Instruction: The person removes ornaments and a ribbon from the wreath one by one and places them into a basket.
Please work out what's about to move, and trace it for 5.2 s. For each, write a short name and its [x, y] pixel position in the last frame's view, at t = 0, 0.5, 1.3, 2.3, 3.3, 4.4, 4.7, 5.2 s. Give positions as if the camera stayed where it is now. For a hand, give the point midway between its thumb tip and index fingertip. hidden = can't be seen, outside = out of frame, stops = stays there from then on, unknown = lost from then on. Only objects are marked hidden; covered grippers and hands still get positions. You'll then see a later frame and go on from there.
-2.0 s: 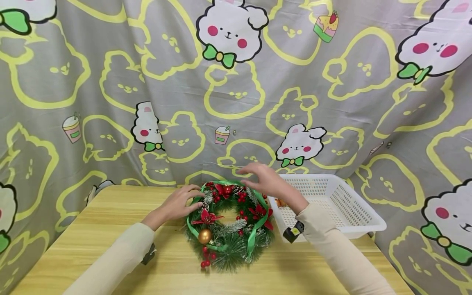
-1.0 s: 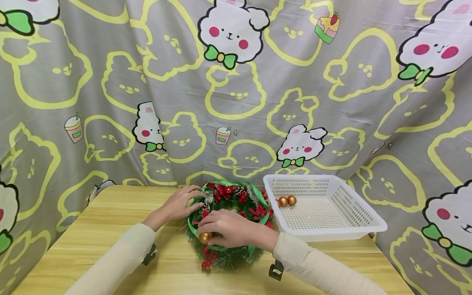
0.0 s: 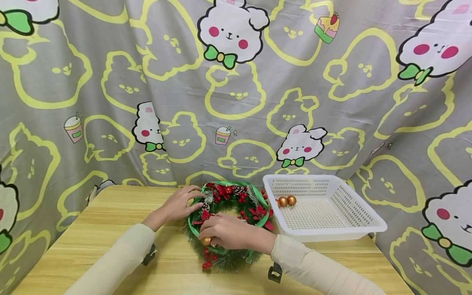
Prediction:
gold ball ornament: [206, 239] [208, 235] [210, 223] [232, 202] [282, 170] [306, 175] [306, 177] [306, 180]
right hand: [204, 243] [205, 240] [207, 227] [230, 205] [282, 170] [305, 176] [305, 178] [304, 182]

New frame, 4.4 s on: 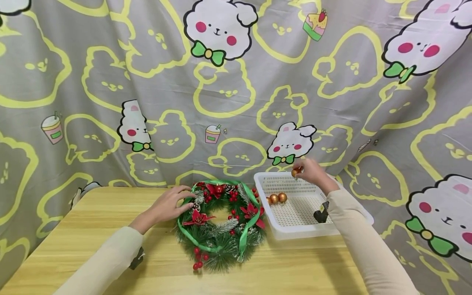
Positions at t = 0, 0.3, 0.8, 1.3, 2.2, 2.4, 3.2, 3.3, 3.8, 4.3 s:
gold ball ornament: [296, 172] [297, 175] [296, 177] [292, 185] [290, 194] [290, 194] [291, 197] [291, 197] [287, 198] [287, 198]
right hand: [295, 174] [295, 176] [295, 179] [293, 187] [291, 198] [292, 199] [291, 196] [291, 196] [291, 192] [290, 185]

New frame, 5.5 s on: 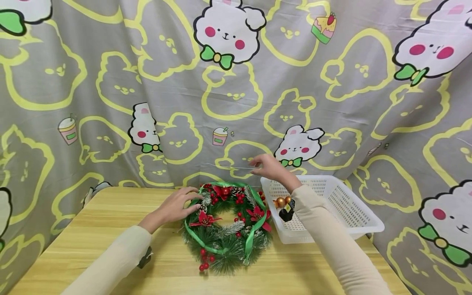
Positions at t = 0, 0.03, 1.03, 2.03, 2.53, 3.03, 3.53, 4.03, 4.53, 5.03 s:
red ball ornament: [226, 192] [226, 192] [226, 192] [225, 192] [225, 190] [228, 187] [244, 177] [270, 172] [293, 179] [308, 186]
right hand: [250, 170] [248, 170] [223, 188] [221, 195] [221, 194] [226, 191] [243, 180] [270, 176] [294, 181] [309, 187]

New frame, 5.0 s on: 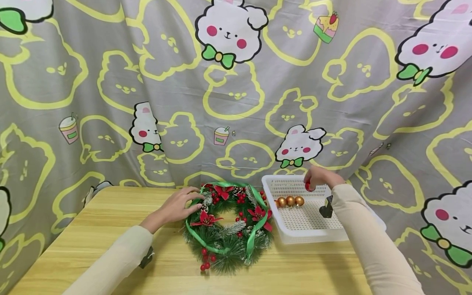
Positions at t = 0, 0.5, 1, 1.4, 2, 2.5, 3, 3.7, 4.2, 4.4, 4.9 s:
red ball ornament: [310, 186] [312, 192] [310, 196] [309, 198] [309, 200] stops
right hand: [310, 187] [313, 195] [312, 199] [311, 201] [310, 203] [309, 205] [309, 204] [311, 200] [309, 193] [304, 187] [277, 169]

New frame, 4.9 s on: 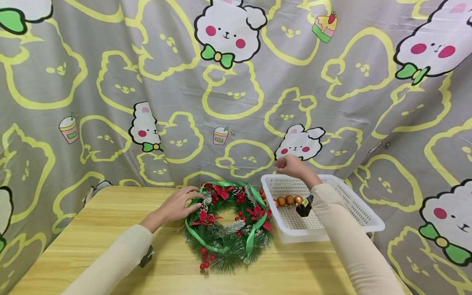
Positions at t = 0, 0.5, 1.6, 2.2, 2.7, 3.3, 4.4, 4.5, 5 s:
green ribbon: [234, 184] [234, 184] [231, 184] [231, 184] [232, 176] [236, 158] [256, 142] [261, 140] [282, 135]
right hand: [276, 169] [246, 174] [229, 185] [231, 188] [230, 177] [234, 160] [255, 140] [259, 139] [282, 133]

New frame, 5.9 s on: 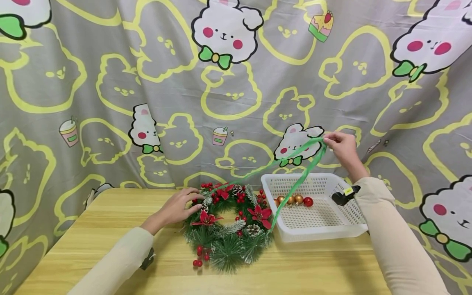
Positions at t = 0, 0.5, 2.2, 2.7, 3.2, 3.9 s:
green ribbon: [322, 139] [352, 154] hidden [407, 148] [349, 147] [295, 153]
right hand: [326, 139] [356, 154] unknown

